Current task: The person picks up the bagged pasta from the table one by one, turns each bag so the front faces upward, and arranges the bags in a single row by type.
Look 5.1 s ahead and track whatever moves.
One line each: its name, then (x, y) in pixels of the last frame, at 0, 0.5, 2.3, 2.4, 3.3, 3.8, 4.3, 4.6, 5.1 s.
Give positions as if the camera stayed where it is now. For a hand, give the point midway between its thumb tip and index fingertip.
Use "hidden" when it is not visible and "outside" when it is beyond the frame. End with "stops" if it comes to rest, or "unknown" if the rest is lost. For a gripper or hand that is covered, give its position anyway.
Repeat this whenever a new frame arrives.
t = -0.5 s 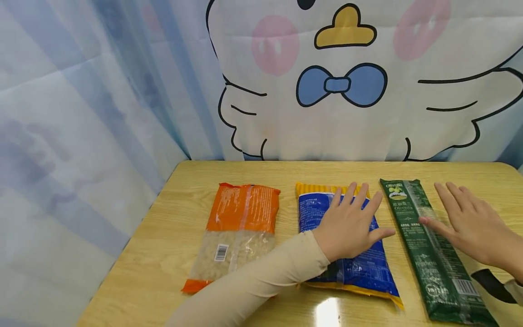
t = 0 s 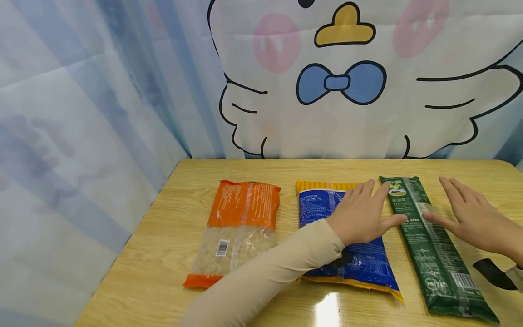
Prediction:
right hand: (431, 192) (439, 192) (429, 203) (427, 204) unknown

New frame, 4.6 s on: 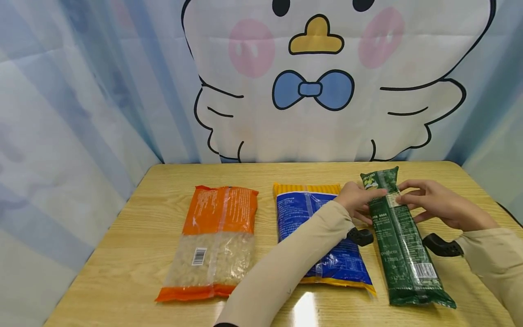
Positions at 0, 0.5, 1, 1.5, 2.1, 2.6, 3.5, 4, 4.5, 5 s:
long green spaghetti bag: (397, 232) (396, 230) (392, 230) (393, 230) (394, 225) (395, 216) (397, 215) (396, 211) (392, 208) (390, 206)
left hand: (377, 191) (375, 185) (375, 184) (380, 190) (378, 180) (373, 168) (376, 171) (375, 171) (375, 175) (379, 180)
right hand: (395, 192) (390, 189) (384, 189) (385, 190) (398, 192) (402, 202) (395, 204) (397, 203) (395, 202) (391, 202)

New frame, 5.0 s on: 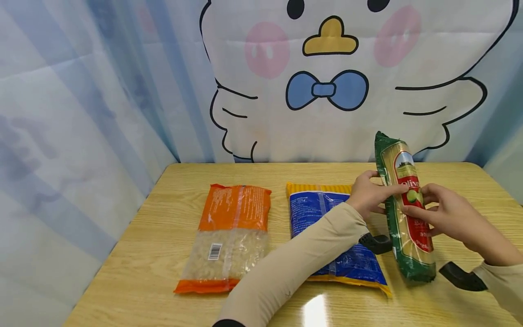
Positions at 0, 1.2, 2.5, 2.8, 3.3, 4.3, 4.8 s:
long green spaghetti bag: (405, 207) (399, 201) (407, 206) (409, 208) (414, 206) (420, 211) (427, 219)
left hand: (394, 180) (396, 178) (397, 177) (393, 181) (392, 182) (393, 182) (401, 193)
right hand: (406, 203) (406, 198) (418, 193) (416, 192) (421, 192) (427, 199) (434, 205)

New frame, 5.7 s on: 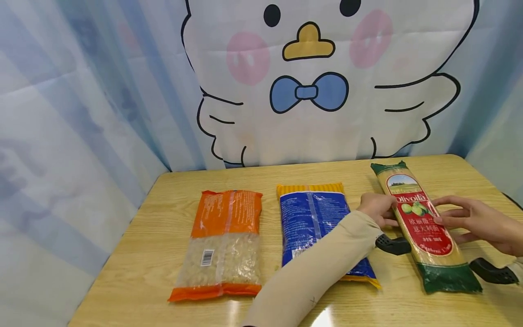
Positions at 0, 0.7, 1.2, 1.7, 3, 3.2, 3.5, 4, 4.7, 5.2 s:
left hand: (394, 202) (386, 185) (364, 173) (340, 173) (290, 178) (287, 181) (284, 187) (279, 192) (285, 199) (288, 198)
right hand: (431, 208) (434, 211) (422, 199) (400, 195) (356, 192) (353, 193) (349, 195) (345, 200) (345, 207) (346, 209)

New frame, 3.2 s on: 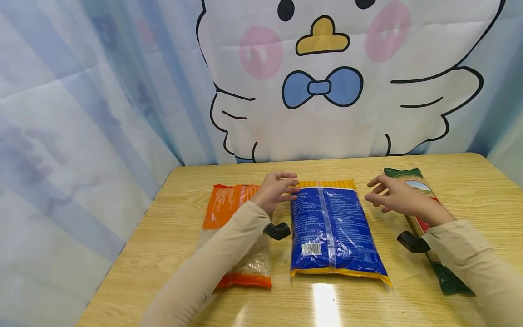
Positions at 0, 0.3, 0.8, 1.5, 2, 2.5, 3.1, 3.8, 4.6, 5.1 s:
blue and yellow pasta bag: (334, 227) (334, 227) (334, 227) (334, 227) (335, 229) (336, 227) (337, 223) (339, 216) (346, 211) (344, 213)
left hand: (297, 177) (294, 182) (289, 188) (296, 195) (298, 194) (298, 193) (297, 189) (297, 186) (311, 186) (332, 164)
right hand: (365, 191) (360, 192) (356, 198) (356, 205) (357, 207) (357, 202) (356, 193) (356, 183) (353, 171) (348, 170)

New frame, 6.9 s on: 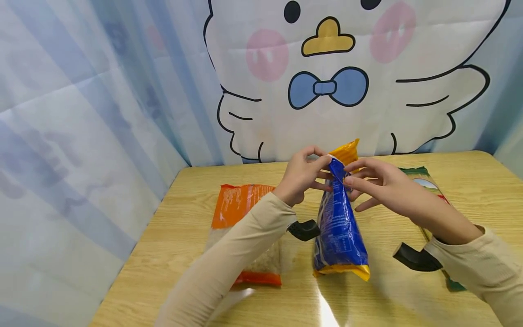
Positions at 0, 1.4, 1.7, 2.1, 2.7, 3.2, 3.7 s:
blue and yellow pasta bag: (339, 212) (340, 189) (335, 184) (330, 177) (326, 179) (325, 182) (329, 186)
left hand: (333, 160) (325, 136) (320, 133) (307, 130) (292, 138) (287, 144) (295, 149)
right hand: (345, 174) (351, 179) (342, 182) (339, 185) (347, 183) (352, 183) (353, 181)

